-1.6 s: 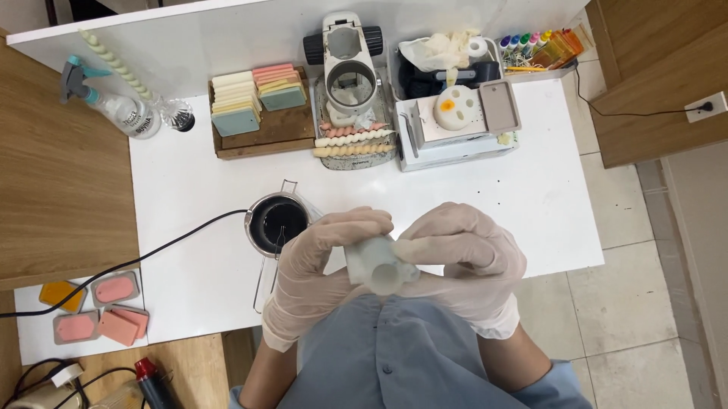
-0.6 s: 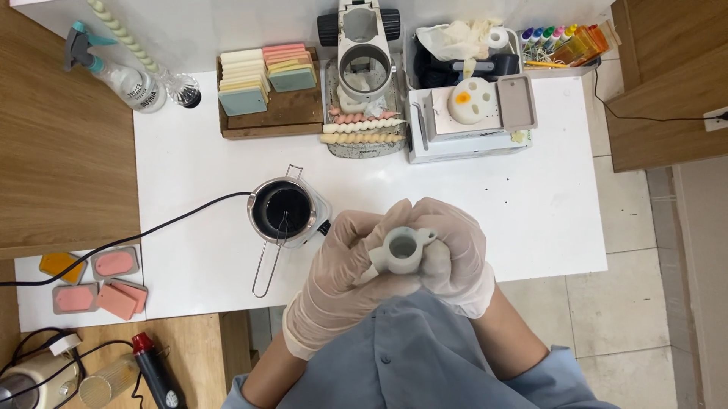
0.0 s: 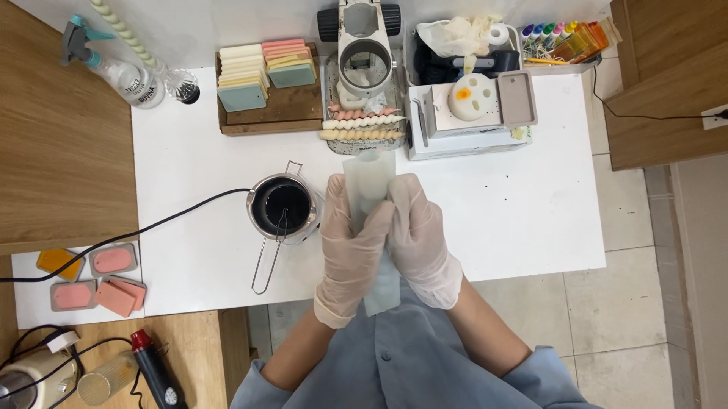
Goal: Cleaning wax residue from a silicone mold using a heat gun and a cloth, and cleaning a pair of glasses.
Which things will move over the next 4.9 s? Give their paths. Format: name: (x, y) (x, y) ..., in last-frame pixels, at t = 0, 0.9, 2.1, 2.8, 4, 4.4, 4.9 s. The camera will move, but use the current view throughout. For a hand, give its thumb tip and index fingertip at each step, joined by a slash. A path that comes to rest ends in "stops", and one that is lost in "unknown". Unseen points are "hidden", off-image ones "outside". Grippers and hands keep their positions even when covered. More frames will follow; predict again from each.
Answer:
long translucent silicone mold: (373, 227) (361, 207) (425, 293) (397, 263) (367, 264) (373, 277) (284, 303)
left hand: (386, 203)/(372, 174) (346, 146)/(359, 142) (434, 290)/(439, 253) (426, 263)/(406, 230) (390, 275)/(390, 248) (383, 288)/(381, 246) (318, 317)/(290, 275)
right hand: (392, 193)/(389, 191) (381, 198)/(371, 216) (401, 223)/(418, 233) (399, 258)/(417, 225) (406, 268)/(418, 267) (412, 259)/(406, 257) (385, 224)/(386, 239)

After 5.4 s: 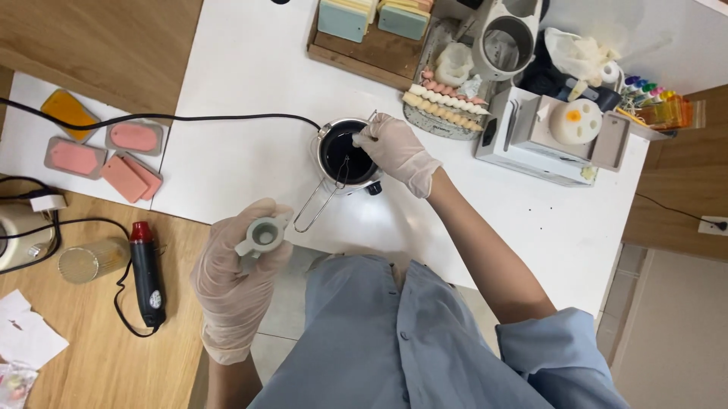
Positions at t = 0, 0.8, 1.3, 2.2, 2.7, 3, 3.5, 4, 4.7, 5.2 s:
long translucent silicone mold: (262, 237) (178, 200) (181, 195) (565, 293) (588, 274) (588, 264) (514, 260) (437, 205) (536, 244) (536, 244)
crumpled blue-stained white wipe: (470, 87) (470, 87) (470, 87) (470, 87) (470, 87) (470, 87) (478, 113) (487, 140) (483, 161) (487, 168)
left hand: (294, 241)/(269, 210) (250, 217)/(226, 186) (223, 202)/(205, 173) (511, 261)/(514, 230) (554, 271)/(546, 256) (548, 254)/(545, 246) (462, 245)/(444, 236) (419, 157)/(393, 155) (479, 170)/(485, 160) (480, 176)/(488, 159)
right hand: (358, 137)/(361, 145) (362, 146)/(350, 138) (345, 168)/(349, 130) (590, 179)/(569, 141) (649, 167)/(619, 128) (594, 143)/(575, 127) (510, 73)/(480, 79) (519, 140)/(514, 129) (538, 179)/(540, 151) (510, 192)/(519, 168)

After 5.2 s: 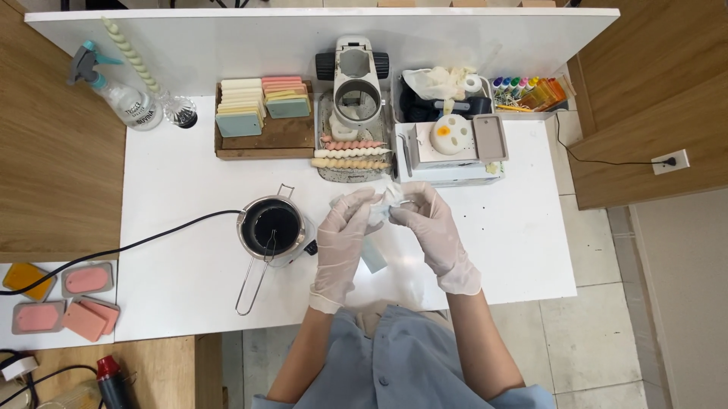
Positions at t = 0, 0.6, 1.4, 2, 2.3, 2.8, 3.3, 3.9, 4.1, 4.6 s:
crumpled blue-stained white wipe: (386, 199) (394, 212) (390, 184) (398, 214) (399, 226) (393, 219) (411, 201) (387, 212) (385, 205) (404, 213)
left hand: (366, 208)/(371, 192) (382, 215)/(381, 196) (387, 215)/(387, 183) (390, 217)/(369, 171) (386, 218)/(399, 208) (369, 230)/(385, 224) (384, 254)/(380, 225) (370, 204)/(374, 190) (374, 200)/(372, 164) (388, 213)/(386, 179)
right hand: (397, 213)/(398, 190) (414, 227)/(403, 207) (427, 209)/(431, 165) (413, 203)/(407, 190) (424, 211)/(428, 219) (449, 217)/(434, 228) (424, 201)/(428, 190) (412, 250)/(397, 232) (410, 239)/(392, 224) (429, 201)/(428, 190)

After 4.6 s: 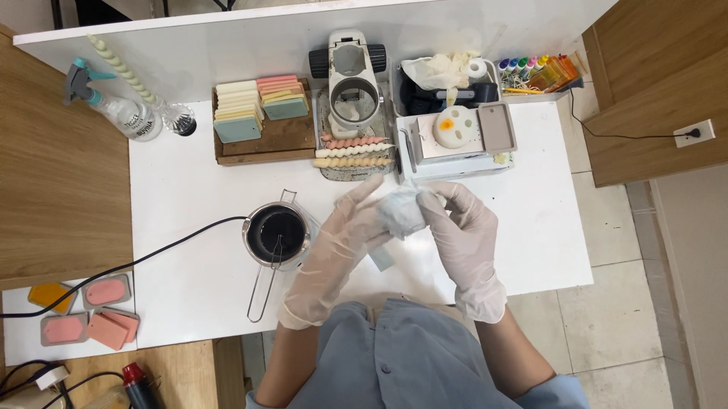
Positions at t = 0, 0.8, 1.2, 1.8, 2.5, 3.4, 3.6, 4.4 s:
crumpled blue-stained white wipe: (402, 211) (424, 198) (390, 204) (391, 209) (390, 229) (392, 223) (390, 219) (372, 213)
left hand: (379, 217)/(378, 179) (367, 220)/(359, 196) (367, 208)/(379, 203) (374, 218)/(387, 207) (369, 224)/(384, 219) (389, 238)/(388, 221) (378, 222)/(381, 212) (357, 212)/(374, 204)
right hand: (423, 200)/(422, 189) (416, 199)/(415, 187) (390, 246)/(380, 224) (405, 210)/(414, 177) (412, 229)/(407, 220) (401, 229)/(397, 215) (387, 228)/(389, 209) (388, 237)/(380, 212)

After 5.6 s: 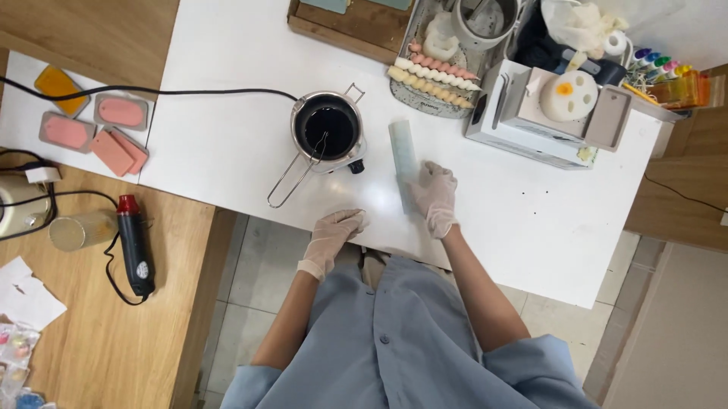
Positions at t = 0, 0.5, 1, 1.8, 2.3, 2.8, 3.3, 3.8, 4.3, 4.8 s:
long translucent silicone mold: (405, 166) (410, 171) (384, 209) (370, 197) (356, 196) (365, 206) (364, 203) (360, 205) (358, 205) (351, 196)
crumpled blue-stained white wipe: (359, 219) (352, 198) (348, 186) hidden hidden hidden hidden hidden hidden hidden
left hand: (360, 217)/(361, 213) (354, 199)/(345, 192) (353, 185)/(352, 183) (350, 187)/(348, 182) (372, 210)/(353, 169) (381, 208)/(369, 186) (375, 208)/(366, 186) (371, 209)/(362, 189) (368, 209)/(363, 188) (366, 203)/(359, 179)
right hand: (404, 179)/(431, 161) (404, 183)/(409, 178) (386, 201)/(378, 198) (361, 205)/(358, 187) (355, 196)/(356, 178) (367, 158)/(359, 137) (327, 160)/(311, 149) (365, 123)/(364, 115) (362, 192)/(365, 182) (372, 192)/(365, 189)

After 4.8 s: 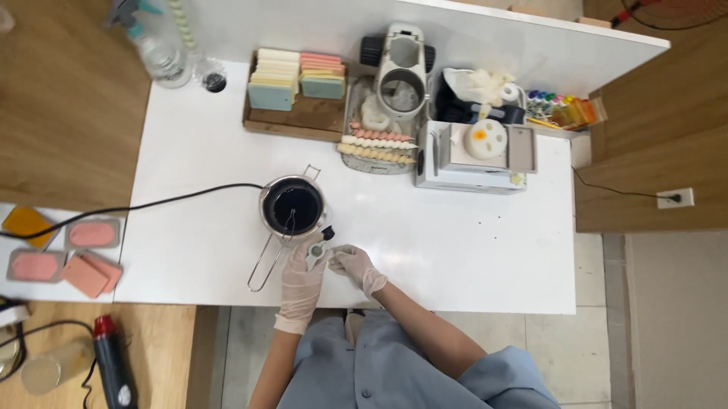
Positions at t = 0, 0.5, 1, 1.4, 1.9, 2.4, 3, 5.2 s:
long translucent silicone mold: (316, 253) (317, 244) (355, 250) (356, 255) (361, 281) stops
left hand: (330, 256)/(320, 236) (328, 249)/(321, 232) (368, 262)/(368, 243) (371, 267)/(374, 247) (364, 295)/(350, 279) outside outside outside
right hand: (338, 252)/(331, 251) (369, 239)/(362, 235) (383, 246)/(376, 243) (387, 265)/(393, 244) (401, 269)/(399, 252) (300, 362)/(285, 354) outside outside

